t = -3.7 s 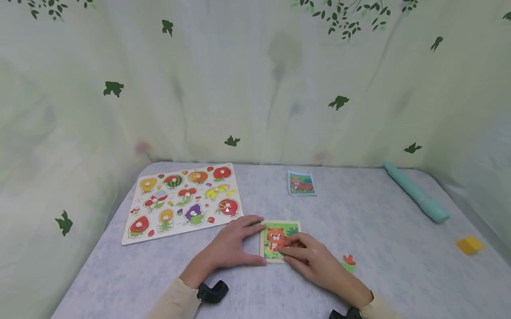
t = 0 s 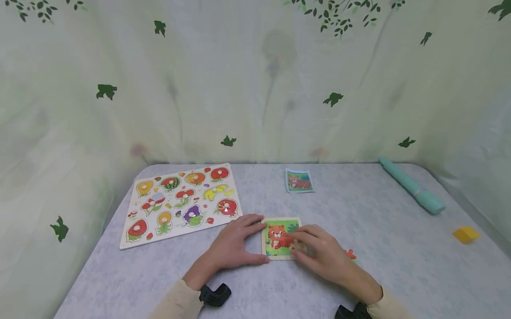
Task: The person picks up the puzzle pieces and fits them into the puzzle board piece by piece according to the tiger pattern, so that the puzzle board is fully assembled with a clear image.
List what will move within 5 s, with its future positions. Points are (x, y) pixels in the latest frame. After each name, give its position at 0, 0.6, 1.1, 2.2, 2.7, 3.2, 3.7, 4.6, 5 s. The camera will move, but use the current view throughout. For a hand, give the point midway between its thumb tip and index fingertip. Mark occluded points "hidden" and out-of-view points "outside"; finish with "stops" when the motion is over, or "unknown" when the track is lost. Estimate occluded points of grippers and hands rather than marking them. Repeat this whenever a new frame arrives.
green puzzle piece with orange tab: (350, 257) (350, 257) (350, 257) (350, 257) (350, 254) (350, 254) (349, 254) (338, 252) (333, 252)
right hand: (282, 245) (306, 246) (321, 243) (338, 251) (342, 253) (342, 255) (339, 256) (331, 254) (326, 254)

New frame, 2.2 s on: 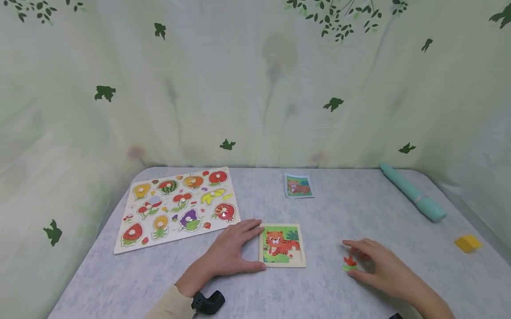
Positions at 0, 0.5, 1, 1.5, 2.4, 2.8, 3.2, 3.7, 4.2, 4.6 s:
green puzzle piece with orange tab: (350, 264) (350, 262) (350, 262) (348, 262) (337, 259) (332, 260) (329, 258) (325, 258) stops
right hand: (337, 258) (341, 260) (341, 262) (338, 263) (330, 261) (325, 261) (323, 261) (320, 264) stops

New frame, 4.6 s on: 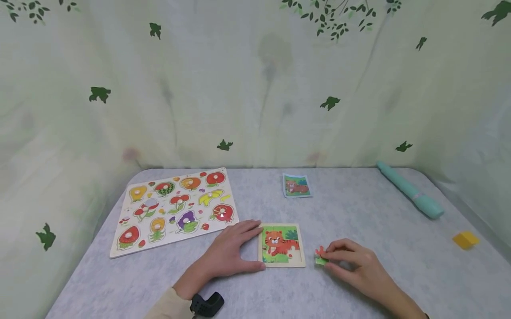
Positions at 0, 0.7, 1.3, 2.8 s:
green puzzle piece with orange tab: (321, 256) (313, 251) (297, 251) (295, 257)
right hand: (317, 262) (308, 257) (293, 255) (289, 260)

